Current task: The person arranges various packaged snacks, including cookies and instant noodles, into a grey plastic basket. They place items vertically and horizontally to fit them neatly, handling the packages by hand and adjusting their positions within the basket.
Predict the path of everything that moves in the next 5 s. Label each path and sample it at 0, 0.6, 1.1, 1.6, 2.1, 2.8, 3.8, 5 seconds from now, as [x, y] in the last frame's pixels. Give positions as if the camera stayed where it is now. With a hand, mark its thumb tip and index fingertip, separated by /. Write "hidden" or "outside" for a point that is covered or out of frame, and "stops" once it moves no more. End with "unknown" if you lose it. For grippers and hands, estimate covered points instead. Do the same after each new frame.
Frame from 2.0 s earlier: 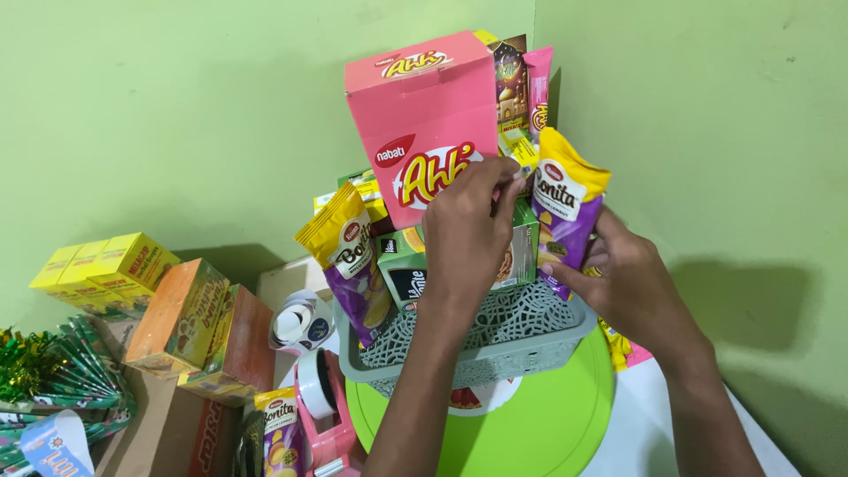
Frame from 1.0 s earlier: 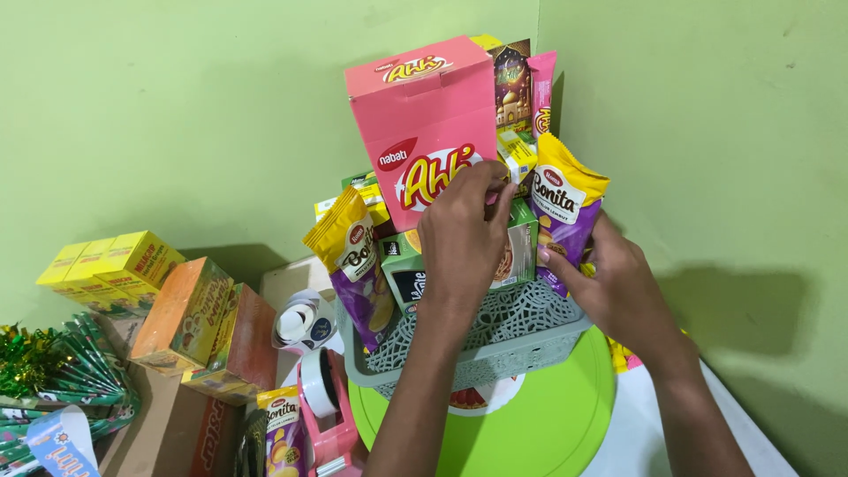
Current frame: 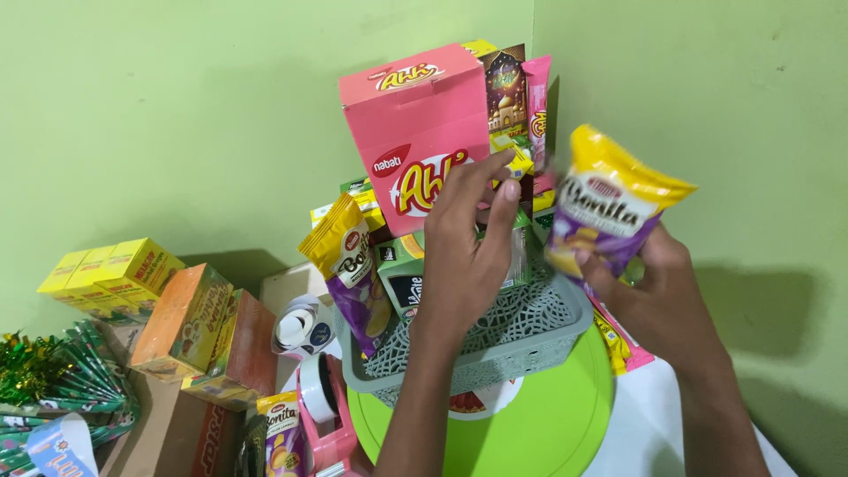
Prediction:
purple and yellow Bonita cookie packet: [607, 209] [543, 254] [548, 270] [584, 257] [639, 245] [510, 296] [493, 340] [493, 340]
left hand: [512, 188]/[517, 155] [501, 256]/[496, 242] [517, 265]/[520, 258] [536, 277]/[535, 286] [486, 270]/[483, 256] [441, 277]/[440, 265] [506, 294]/[470, 236] [531, 407]/[519, 377]
right hand: [584, 256]/[584, 226] [553, 293]/[550, 259] [532, 313]/[534, 226] [575, 276]/[554, 226] [660, 217]/[618, 200] [524, 309]/[548, 233] [537, 297]/[545, 298] [578, 260]/[565, 244]

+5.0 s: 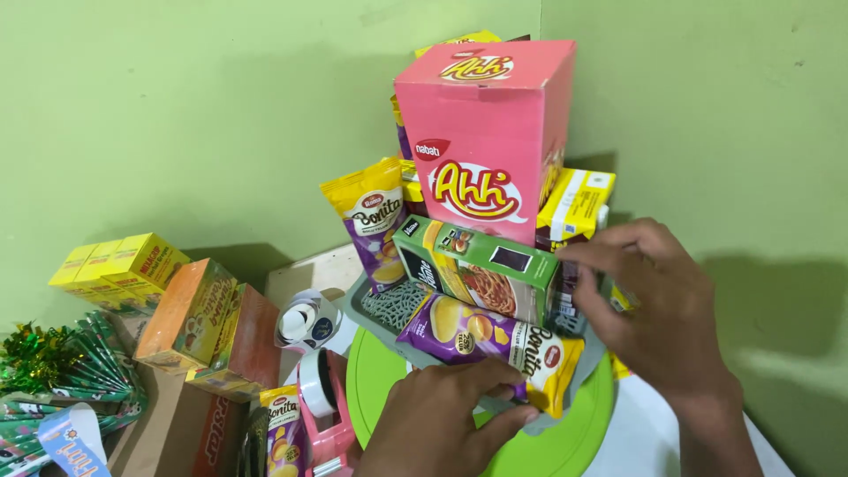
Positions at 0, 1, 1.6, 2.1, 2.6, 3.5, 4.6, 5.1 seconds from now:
left hand: [529, 415]/[518, 384] [531, 400]/[508, 381] [529, 405]/[511, 365] [529, 405]/[512, 360] [527, 352]/[527, 295] [529, 319]/[516, 246] [553, 405]/[535, 339] [441, 361]/[441, 293]
right hand: [580, 267]/[565, 250] [583, 248]/[574, 252] [571, 270]/[551, 260] [571, 277]/[549, 267] [575, 288]/[550, 269] [598, 302]/[542, 275] [627, 307]/[586, 266] [573, 401]/[542, 361]

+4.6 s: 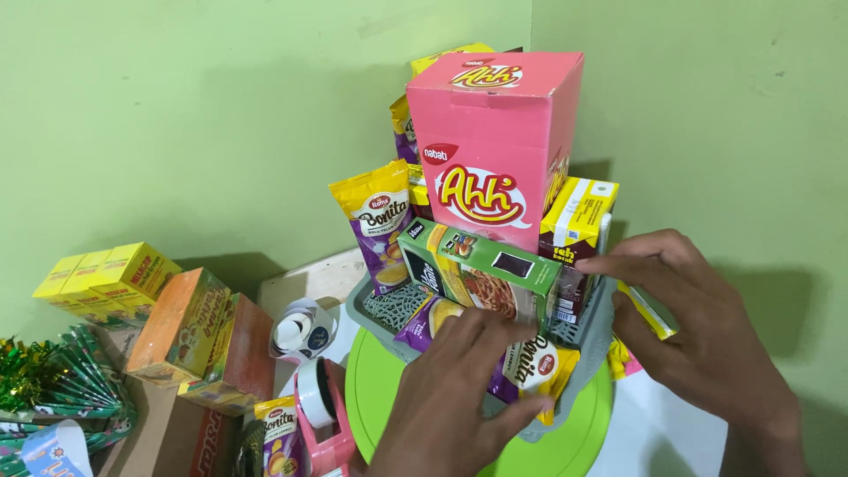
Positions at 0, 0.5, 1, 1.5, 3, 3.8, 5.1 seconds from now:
purple and yellow Bonita cookie packet: [490, 348] [486, 348] [486, 353] [503, 349] [691, 243] [614, 283] [591, 288]
left hand: [555, 401]/[535, 337] [441, 364]/[440, 296] [441, 357]/[445, 313] [435, 365]/[452, 334] [566, 271]/[564, 267] [558, 267]/[556, 266] [544, 323]/[581, 258]
right hand: [622, 305]/[583, 265] [572, 398]/[541, 360] [566, 380]/[549, 371] [598, 335]/[613, 328] [689, 274]/[709, 221] [584, 354]/[632, 254] [565, 348]/[586, 274]

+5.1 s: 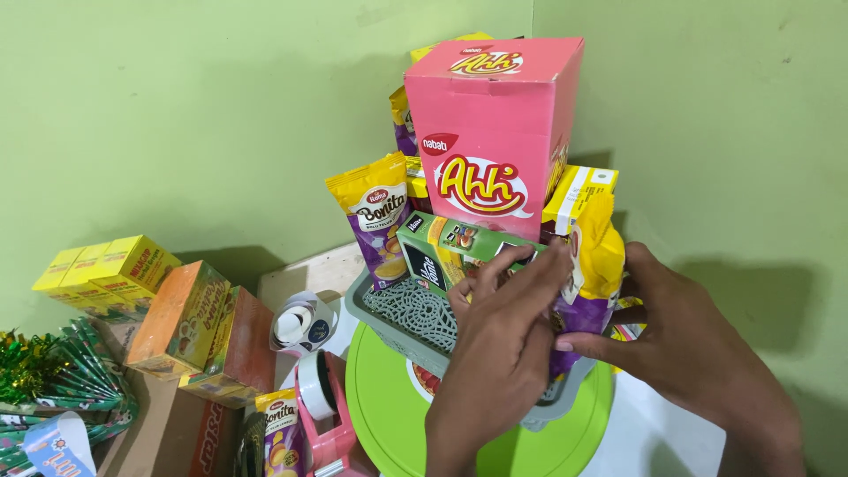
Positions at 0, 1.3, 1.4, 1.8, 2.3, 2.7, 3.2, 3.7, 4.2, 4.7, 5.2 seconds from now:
purple and yellow Bonita cookie packet: [587, 282] [572, 224] [572, 224] [572, 224] [546, 192] [548, 206] [582, 228] [581, 231] [580, 230] [558, 223] [558, 223]
grey plastic basket with snacks: [470, 344] [469, 341] [464, 344] [451, 347] [451, 342] [461, 344] [478, 344] [478, 344] [478, 344] [478, 344] [471, 342]
round green turntable: [480, 397] [480, 401] [482, 400] [481, 404] [479, 400] [478, 403] [483, 415] [483, 415] [483, 415] [483, 415] [461, 409]
left hand: [539, 318]/[576, 252] [537, 359]/[539, 351] [544, 346]/[546, 339] [547, 335]/[549, 319] [544, 337]/[546, 323] [539, 352]/[544, 331] [353, 337]/[325, 326] [375, 319]/[329, 297] [381, 293]/[361, 225] [371, 345]/[338, 285] [351, 460]/[345, 422]
right hand: [561, 343]/[583, 268] [585, 340]/[619, 341] [574, 331]/[604, 329] [555, 277]/[534, 230] [544, 253]/[517, 195] [558, 243]/[596, 198] [555, 288]/[562, 260] [546, 304]/[580, 238] [559, 284]/[572, 191] [609, 287]/[602, 235] [394, 412]/[389, 373]

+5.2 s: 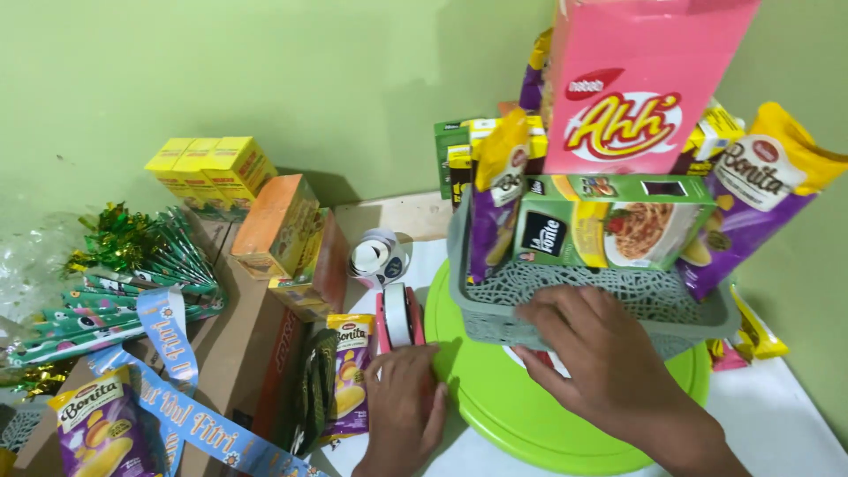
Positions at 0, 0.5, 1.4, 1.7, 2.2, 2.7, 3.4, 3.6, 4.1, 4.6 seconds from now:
pink wafer stick packet: [726, 355] [726, 355] [726, 355] [726, 355] [726, 355] [726, 355] [762, 228] [745, 243] [736, 314] [767, 295]
bunch of yellow wafer stick packets: [751, 334] [751, 334] [751, 334] [751, 334] [744, 257] [799, 240] outside outside outside outside
left hand: [443, 386]/[438, 352] [433, 390]/[438, 367] [462, 428]/[460, 409] [693, 463]/[704, 445] [717, 431]/[703, 400] [734, 454]/[717, 417] [762, 413]/[740, 353] [783, 395]/[760, 329] [777, 395]/[754, 320] [772, 392]/[786, 356]
right hand: [516, 349]/[518, 311] [516, 355]/[521, 291] [726, 337]/[716, 354] [744, 307]/[739, 297] [712, 311]/[703, 284] [729, 292]/[749, 257] [782, 276]/outside [763, 283]/[831, 244] [770, 361]/[765, 322] [806, 324]/[788, 332]

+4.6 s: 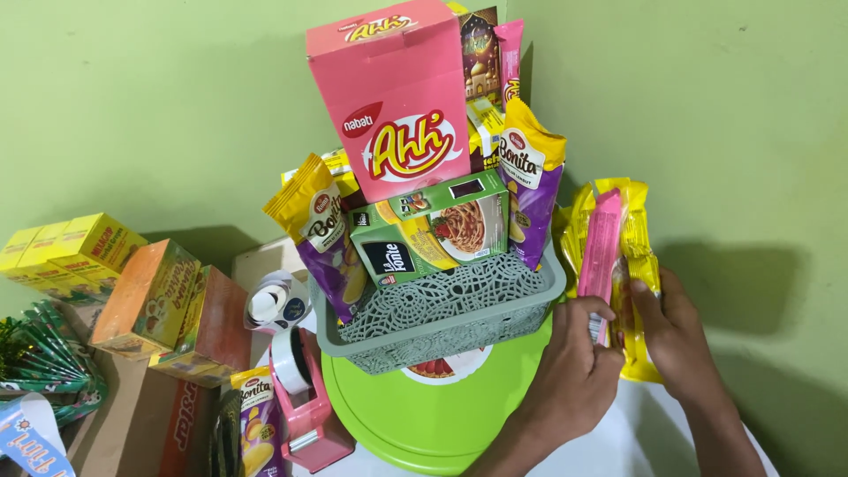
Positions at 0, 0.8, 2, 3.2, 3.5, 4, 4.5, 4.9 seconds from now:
pink wafer stick packet: [599, 265] [592, 267] [585, 278] [605, 271] [586, 249] [642, 287] [631, 291] [677, 244]
bunch of yellow wafer stick packets: [628, 272] [632, 236] [603, 253] [587, 264] [599, 287] [598, 247] [592, 250] [613, 245]
left hand: [604, 356]/[610, 320] [594, 359]/[604, 315] [582, 378]/[593, 335] [590, 343]/[599, 300] [537, 360]/[554, 305] [598, 352]/[586, 319] [606, 350]/[590, 327] [625, 308]/[615, 283]
right hand: [639, 281]/[631, 291] [637, 233]/[636, 230] [616, 259]/[634, 222] [594, 282]/[597, 245] [598, 241]/[606, 207] [587, 238]/[630, 202] [597, 253]/[613, 230] [617, 244]/[635, 232]

